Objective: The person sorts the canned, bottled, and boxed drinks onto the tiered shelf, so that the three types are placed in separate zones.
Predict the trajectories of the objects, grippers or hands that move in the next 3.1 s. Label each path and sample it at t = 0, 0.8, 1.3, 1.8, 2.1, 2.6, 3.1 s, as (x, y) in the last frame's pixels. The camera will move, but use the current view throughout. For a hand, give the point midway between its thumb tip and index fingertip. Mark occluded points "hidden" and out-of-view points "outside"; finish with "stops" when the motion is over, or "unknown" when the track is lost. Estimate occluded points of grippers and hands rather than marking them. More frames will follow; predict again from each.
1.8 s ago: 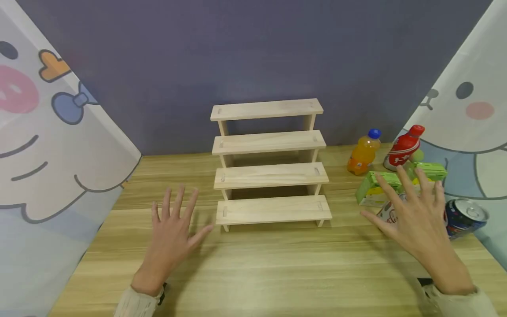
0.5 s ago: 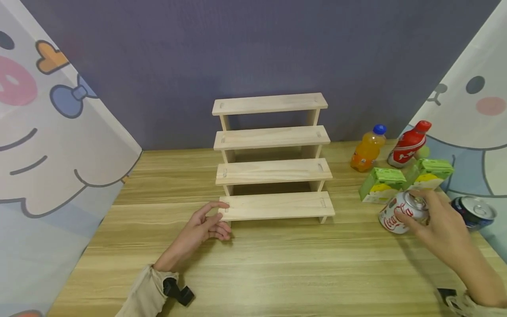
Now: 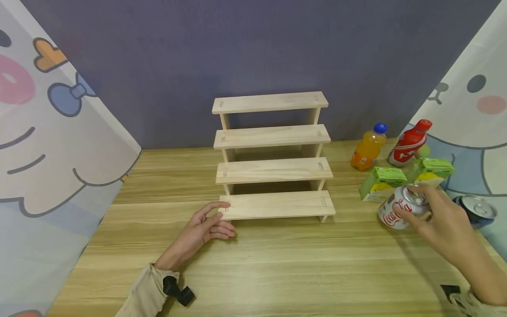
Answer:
white Coca-Cola can: (402, 208) (377, 180) (356, 157) (327, 129) (309, 115) (278, 93) (247, 79)
right hand: (410, 205) (384, 178) (363, 152) (331, 124) (310, 106) (276, 80) (237, 60)

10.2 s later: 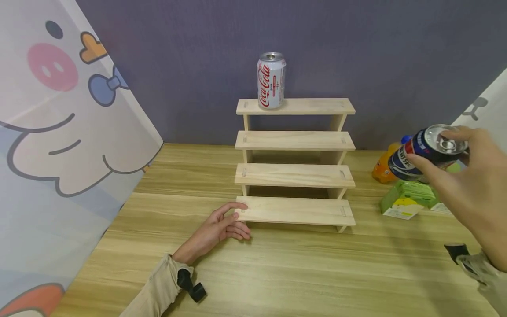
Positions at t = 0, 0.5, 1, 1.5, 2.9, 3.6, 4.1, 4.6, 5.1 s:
blue Pepsi can: (425, 153) (402, 129) (372, 110) (347, 88) (326, 80) stops
right hand: (440, 145) (412, 122) (380, 99) (352, 74) (328, 59) (352, 73) (388, 113) (404, 171) (408, 192)

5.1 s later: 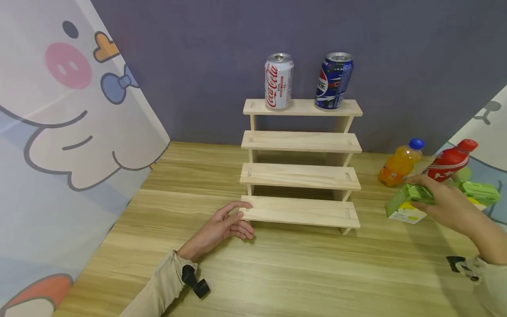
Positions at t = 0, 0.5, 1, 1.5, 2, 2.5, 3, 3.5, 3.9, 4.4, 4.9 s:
green and yellow juice box: (409, 203) (411, 202) (411, 203) (403, 190) (394, 175) (370, 154) (324, 125) (292, 119) (279, 122) stops
right hand: (415, 195) (418, 195) (419, 196) (419, 185) (408, 167) (387, 145) (336, 118) (295, 105) (275, 108) (267, 109) (276, 108)

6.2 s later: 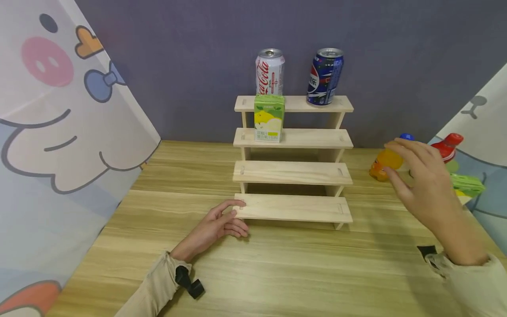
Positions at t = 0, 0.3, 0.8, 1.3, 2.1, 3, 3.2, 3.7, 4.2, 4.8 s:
green and yellow juice box: (467, 188) (467, 188) (467, 188) (447, 193) (446, 191) (433, 177) (424, 169) (409, 149) (386, 129) (354, 116)
right hand: (390, 156) (429, 156) (460, 163) (463, 179) (460, 177) (449, 162) (443, 154) (426, 134) (404, 107) (362, 90)

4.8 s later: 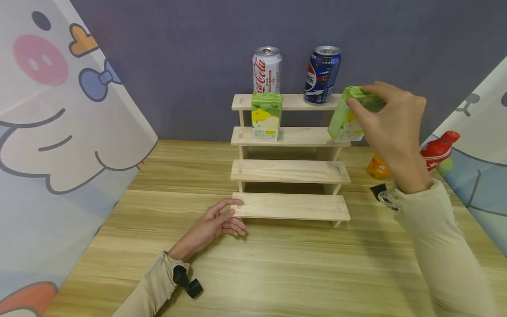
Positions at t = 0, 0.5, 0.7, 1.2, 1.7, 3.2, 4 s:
green and yellow juice box: (351, 114) (326, 114) (321, 115) (317, 117) (321, 117) stops
right hand: (359, 88) (331, 89) (325, 91) (318, 96) (331, 100) (362, 128) (397, 128)

